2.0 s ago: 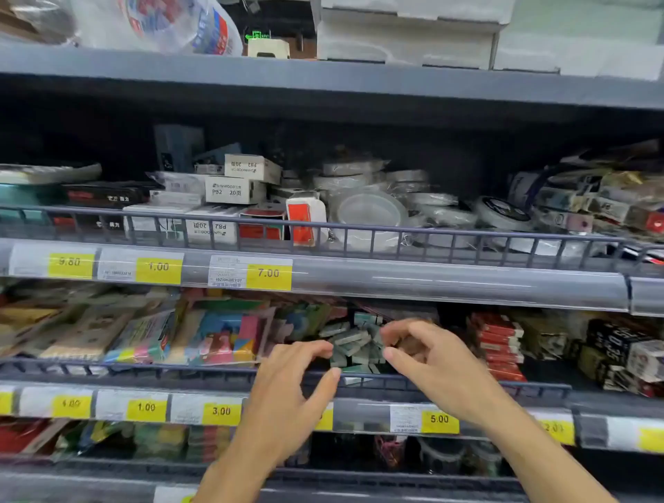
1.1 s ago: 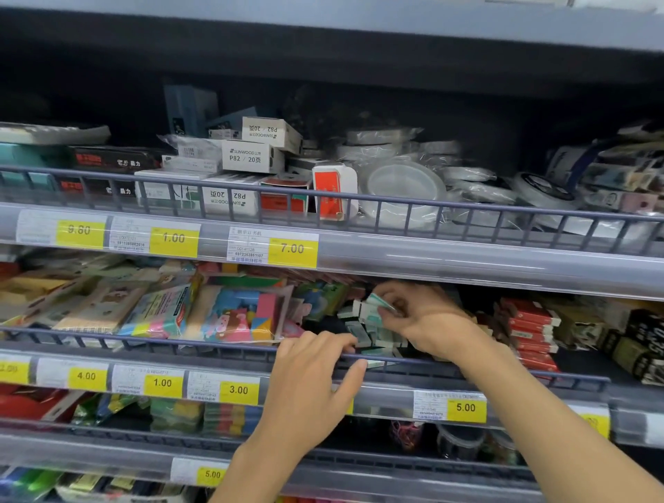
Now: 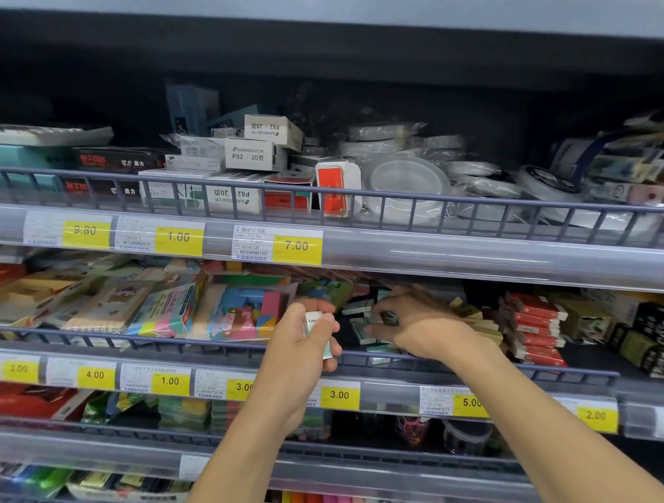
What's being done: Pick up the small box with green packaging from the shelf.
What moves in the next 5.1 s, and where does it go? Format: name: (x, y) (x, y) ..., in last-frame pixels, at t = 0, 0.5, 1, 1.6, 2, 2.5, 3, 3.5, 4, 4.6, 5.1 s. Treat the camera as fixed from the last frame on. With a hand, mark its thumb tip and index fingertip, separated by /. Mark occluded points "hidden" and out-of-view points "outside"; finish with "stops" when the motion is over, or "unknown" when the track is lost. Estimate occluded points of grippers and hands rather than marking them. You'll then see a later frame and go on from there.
bunch of small green-and-white boxes: (316, 327) (311, 325) (325, 335) (325, 335) (328, 323) (305, 342) (295, 346) (298, 341) (283, 348) (291, 349) (290, 354)
small green-and-white box: (388, 317) (360, 309) hidden hidden hidden hidden hidden hidden hidden hidden hidden
left hand: (327, 316)/(332, 314) (335, 299)/(329, 304) (339, 319)/(339, 308) (340, 316)/(344, 312) (351, 301)/(345, 301) (331, 325)/(327, 322) (322, 328)/(317, 312) (319, 321)/(313, 297) (310, 334)/(302, 315) (317, 328)/(310, 320) (316, 330)/(306, 318)
right hand: (364, 328)/(371, 317) (372, 319)/(364, 304) (393, 312)/(388, 294) (402, 313)/(389, 301) (354, 329)/(352, 304) (367, 309)/(360, 304) (372, 309)/(374, 309) (331, 342)/(323, 325) (376, 329)/(381, 313) (360, 328)/(356, 305) (320, 357)/(305, 354)

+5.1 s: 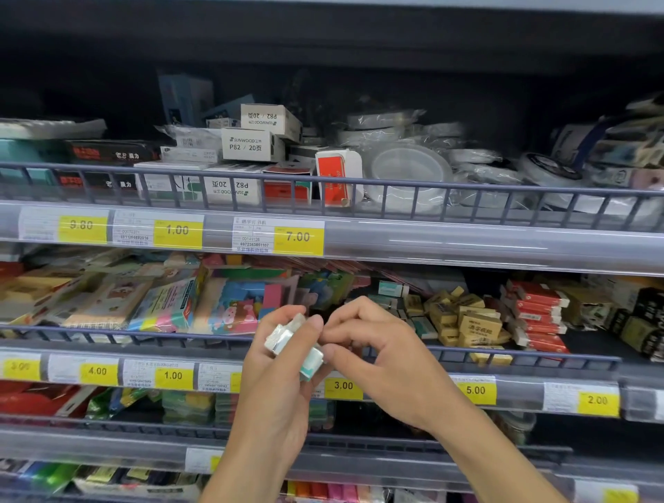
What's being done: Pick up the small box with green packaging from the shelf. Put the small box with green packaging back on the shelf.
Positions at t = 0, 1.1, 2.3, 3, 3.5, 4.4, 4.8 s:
bunch of small green-and-white boxes: (295, 345) (222, 394) hidden hidden outside outside outside
small green-and-white box: hidden (345, 353) outside outside outside outside outside
left hand: (320, 322)/(310, 310) (254, 375)/(244, 359) outside outside outside outside outside
right hand: (324, 349)/(310, 345) (346, 360)/(337, 344) outside outside outside outside outside

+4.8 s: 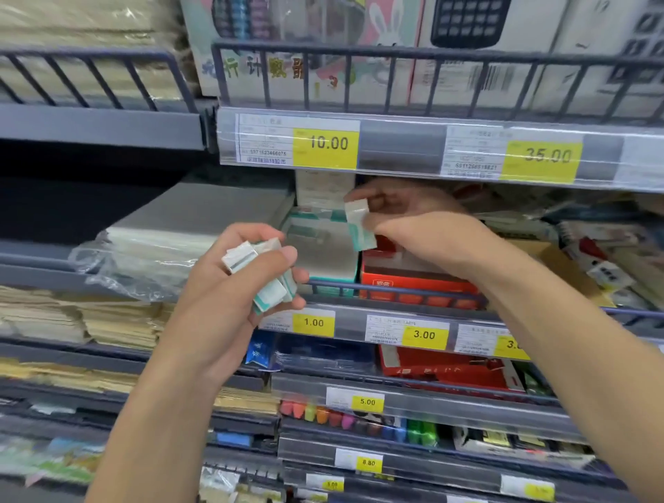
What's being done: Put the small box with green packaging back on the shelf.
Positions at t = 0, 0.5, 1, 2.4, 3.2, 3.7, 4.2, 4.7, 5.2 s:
bunch of small green-and-white boxes: (260, 274) (244, 274) (243, 275) (231, 267) (160, 249) (188, 245) (199, 251) stops
small green-and-white box: (360, 225) (339, 235) hidden hidden hidden hidden hidden hidden hidden
small green-and-white box: hidden hidden hidden hidden (184, 248) (221, 243) (317, 216) (333, 242) (325, 246)
left hand: (292, 256)/(281, 242) (276, 256)/(267, 242) (277, 259)/(267, 245) (273, 253)/(269, 230) (186, 240)/(200, 223) (227, 231)/(211, 234) (240, 235)/(216, 233) (239, 230)/(200, 234) (236, 227)/(202, 231)
right hand: (363, 220)/(347, 204) (338, 222)/(332, 230) (341, 233)/(347, 240) (329, 225)/(328, 212) (305, 248)/(305, 244) (230, 252)/(232, 239) (324, 208)/(312, 204) (329, 246)/(324, 232) (332, 237)/(328, 239)

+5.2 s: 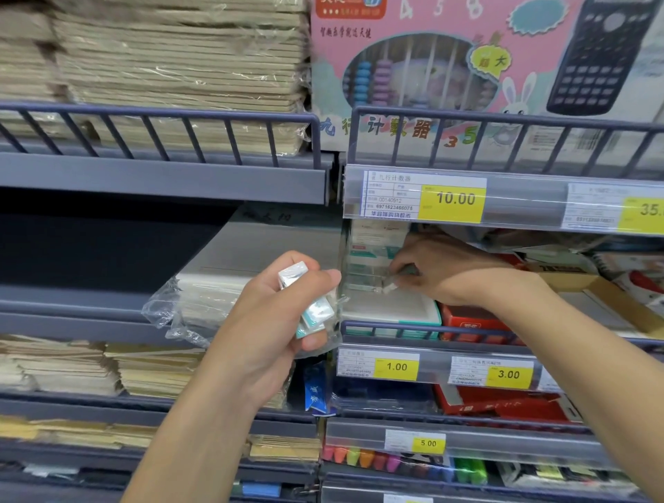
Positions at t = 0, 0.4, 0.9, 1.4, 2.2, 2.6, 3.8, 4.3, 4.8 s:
bunch of small green-and-white boxes: (307, 299) (310, 300) (311, 298) (312, 312) (290, 294) (299, 294) (300, 302) (308, 298) (307, 299)
small green-and-white box: hidden hidden hidden (355, 298) (385, 272) (356, 296) (367, 301) (367, 301) hidden
small green-and-white box: hidden hidden hidden hidden hidden hidden (411, 262) (408, 292) hidden
left hand: (341, 276)/(314, 284) (354, 282)/(316, 287) (356, 257)/(335, 286) (357, 294)/(346, 295) (317, 309)/(318, 278) (328, 291)/(323, 261) (327, 284)/(323, 283) (325, 282)/(331, 257) (334, 270)/(332, 263)
right hand: (397, 275)/(389, 277) (396, 287)/(395, 284) (324, 320)/(332, 297) (369, 305)/(362, 262) (390, 278)/(389, 262) (371, 294)/(370, 292) (417, 271)/(407, 261) (410, 289)/(397, 285) (371, 280)/(355, 256)

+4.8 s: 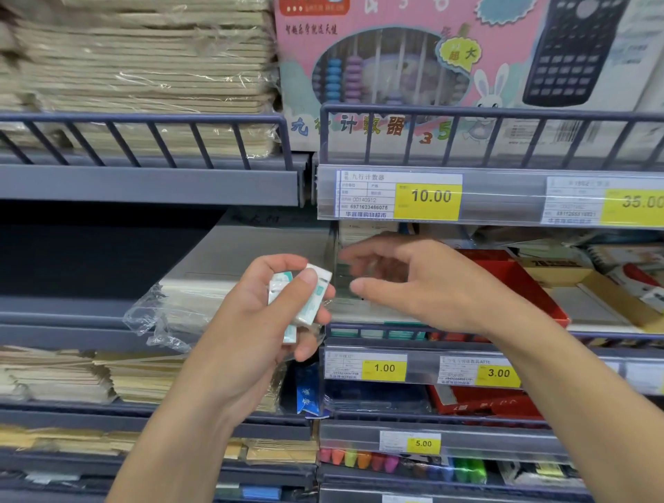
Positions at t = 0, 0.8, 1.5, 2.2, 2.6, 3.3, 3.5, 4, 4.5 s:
bunch of small green-and-white boxes: (285, 303) (271, 297) (285, 319) (286, 297) (288, 294) (290, 295) (297, 296) (327, 291) (363, 263)
small green-and-white box: (312, 295) (353, 301) (343, 311) (346, 307) (346, 307) (346, 307) (346, 307) hidden hidden
small green-and-white box: hidden hidden (302, 282) (388, 254) (394, 294) (395, 303) (394, 305) (399, 313) (399, 313)
left hand: (312, 272)/(312, 265) (283, 288)/(285, 262) (305, 272)/(316, 294) (305, 283)/(322, 270) (307, 284)/(321, 271) (306, 286)/(324, 275) (317, 281)/(324, 276) (356, 299)/(333, 285) (337, 270)/(329, 267)
right hand: (352, 281)/(337, 257) (362, 299)/(364, 291) (353, 311)/(347, 308) (382, 242)/(373, 243) (388, 294)/(377, 280) (384, 310)/(380, 299) (382, 317)/(384, 306) (355, 288)/(338, 278) (366, 266)/(353, 247)

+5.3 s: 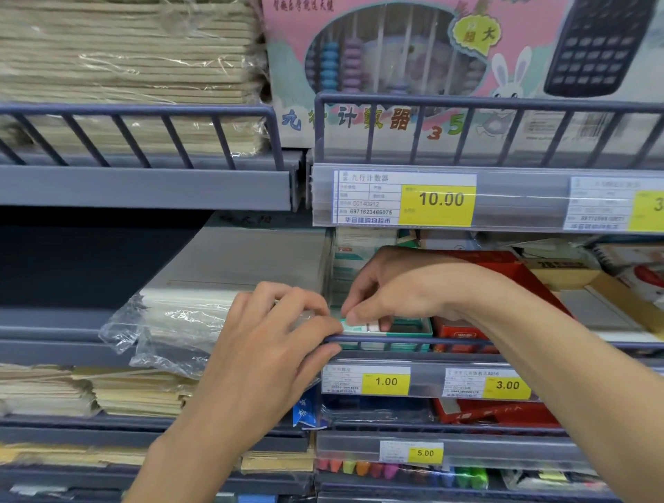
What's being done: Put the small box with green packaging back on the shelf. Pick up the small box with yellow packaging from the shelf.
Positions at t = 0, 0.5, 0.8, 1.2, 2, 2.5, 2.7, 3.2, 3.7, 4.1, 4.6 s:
left hand: (335, 345)/(333, 329) (334, 346)/(334, 327) (309, 333)/(320, 304) outside outside outside outside outside outside outside outside
right hand: (341, 317)/(345, 318) (340, 315)/(335, 315) (398, 284)/(384, 278) outside outside outside outside outside outside outside outside

